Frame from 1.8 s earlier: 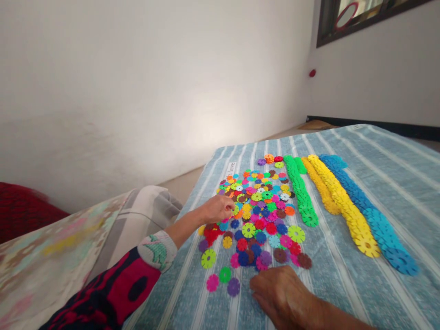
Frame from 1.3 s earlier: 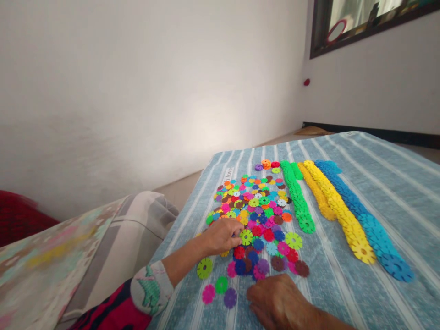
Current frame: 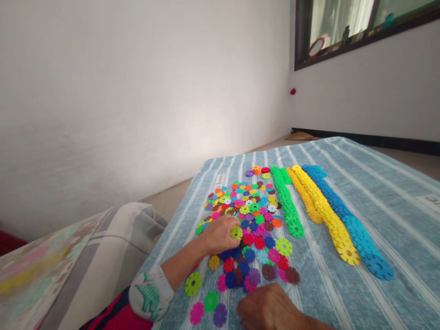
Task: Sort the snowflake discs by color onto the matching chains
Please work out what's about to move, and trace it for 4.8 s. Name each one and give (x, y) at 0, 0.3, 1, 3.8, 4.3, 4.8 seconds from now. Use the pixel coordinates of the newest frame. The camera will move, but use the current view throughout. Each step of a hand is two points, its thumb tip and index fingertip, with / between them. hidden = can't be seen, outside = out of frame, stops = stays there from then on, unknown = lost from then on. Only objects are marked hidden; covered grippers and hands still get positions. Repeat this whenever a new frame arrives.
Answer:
lime snowflake disc: (236, 233) (243, 207) (245, 203) (266, 171) hidden hidden
lime snowflake disc: (284, 247) (284, 247) (284, 247) (267, 171) (266, 175) (266, 175)
left hand: (237, 242)/(238, 231) (243, 214)/(242, 211) (243, 216)/(243, 210) (266, 174)/(264, 173) (263, 172)/(259, 173) (233, 209)/(230, 212)

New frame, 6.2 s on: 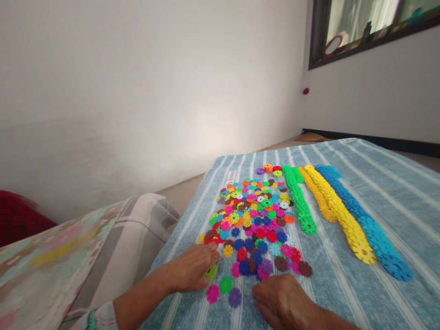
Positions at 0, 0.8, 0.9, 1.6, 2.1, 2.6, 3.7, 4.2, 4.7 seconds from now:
lime snowflake disc: (210, 271) (211, 277) (213, 275) (235, 217) (234, 218) (244, 217) (253, 220) (253, 220) (264, 227)
left hand: (205, 280)/(213, 274) (206, 280)/(209, 270) (209, 274)/(210, 267) (237, 225)/(235, 216) (234, 223)/(234, 218) (244, 216)/(240, 215) (253, 222)/(250, 223) (254, 221)/(256, 218) (269, 232)/(269, 226)
right hand: (262, 306)/(264, 311) (258, 304)/(264, 307) (260, 304)/(264, 307) (254, 304)/(264, 307) (258, 308)/(264, 307) (256, 306)/(264, 307) (256, 308)/(263, 306) (254, 308)/(264, 306) (271, 250)/(264, 236)

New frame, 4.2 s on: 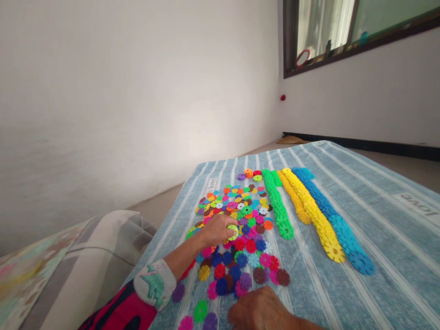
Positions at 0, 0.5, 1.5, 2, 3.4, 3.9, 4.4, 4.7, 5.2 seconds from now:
lime snowflake disc: (232, 233) (241, 243) (250, 203) (255, 177) stops
left hand: (234, 234)/(238, 229) (247, 246)/(249, 238) (219, 213)/(221, 208) (193, 212)/(194, 212) (198, 215)/(200, 212) stops
right hand: outside (249, 266)/(242, 251) (253, 209)/(247, 195) (257, 179)/(257, 169) (233, 228)/(230, 227) (217, 259)/(218, 260) (231, 219)/(231, 220) (214, 246)/(215, 241) (204, 250)/(206, 243)

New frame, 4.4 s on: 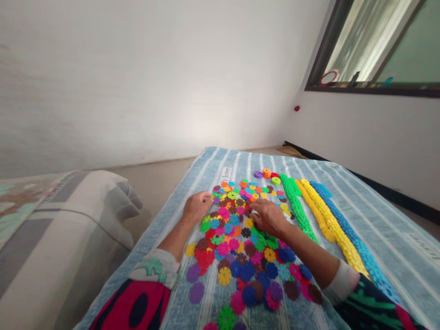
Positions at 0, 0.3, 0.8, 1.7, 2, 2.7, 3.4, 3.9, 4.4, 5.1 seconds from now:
green snowflake disc: hidden hidden hidden (222, 235) (297, 224) (316, 241) hidden hidden hidden hidden
green snowflake disc: hidden hidden hidden (272, 229) (272, 229) (272, 229) (271, 230) (285, 226) (317, 245) hidden
right hand: (251, 215)/(249, 215) (232, 240)/(232, 235) (223, 243)/(223, 235) (226, 234)/(228, 235) (295, 225)/(293, 229) (320, 236)/(317, 239) (275, 237)/(276, 233) (290, 221)/(287, 228) (320, 237)/(316, 241) (268, 238)/(268, 234)

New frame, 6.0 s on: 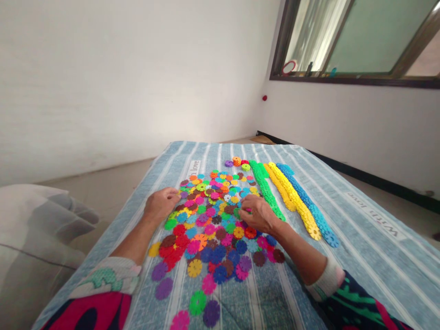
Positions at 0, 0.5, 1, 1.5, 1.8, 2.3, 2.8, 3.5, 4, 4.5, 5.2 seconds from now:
green snowflake disc: (238, 213) (281, 216) (282, 220) hidden hidden hidden hidden hidden hidden hidden hidden
green snowflake disc: hidden hidden hidden hidden hidden (221, 203) (220, 203) (225, 206) (281, 217) (282, 222) hidden
right hand: (241, 211)/(244, 219) (280, 206)/(281, 209) (281, 215)/(280, 216) (259, 220)/(257, 222) (231, 213)/(229, 208) (195, 249)/(199, 237) (218, 211)/(222, 220) (228, 203)/(226, 204) (284, 210)/(282, 213) (284, 217)/(281, 219) (262, 241)/(263, 247)

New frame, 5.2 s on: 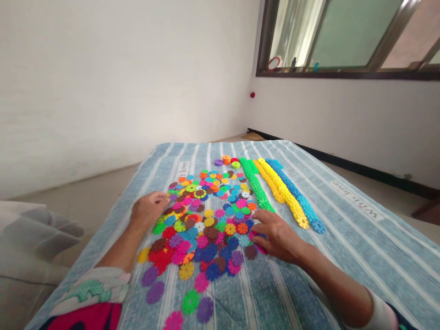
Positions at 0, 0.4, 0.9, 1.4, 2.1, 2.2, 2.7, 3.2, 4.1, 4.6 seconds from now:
green snowflake disc: hidden (251, 239) (246, 240) (257, 224) (274, 220) stops
right hand: (253, 237)/(254, 242) (252, 251)/(257, 259) (248, 248)/(248, 242) (262, 220)/(263, 228) (276, 212)/(277, 219) (276, 213)/(277, 219) (239, 243)/(239, 240) (238, 268)/(235, 260) (238, 257)/(234, 258) (191, 309)/(198, 313)

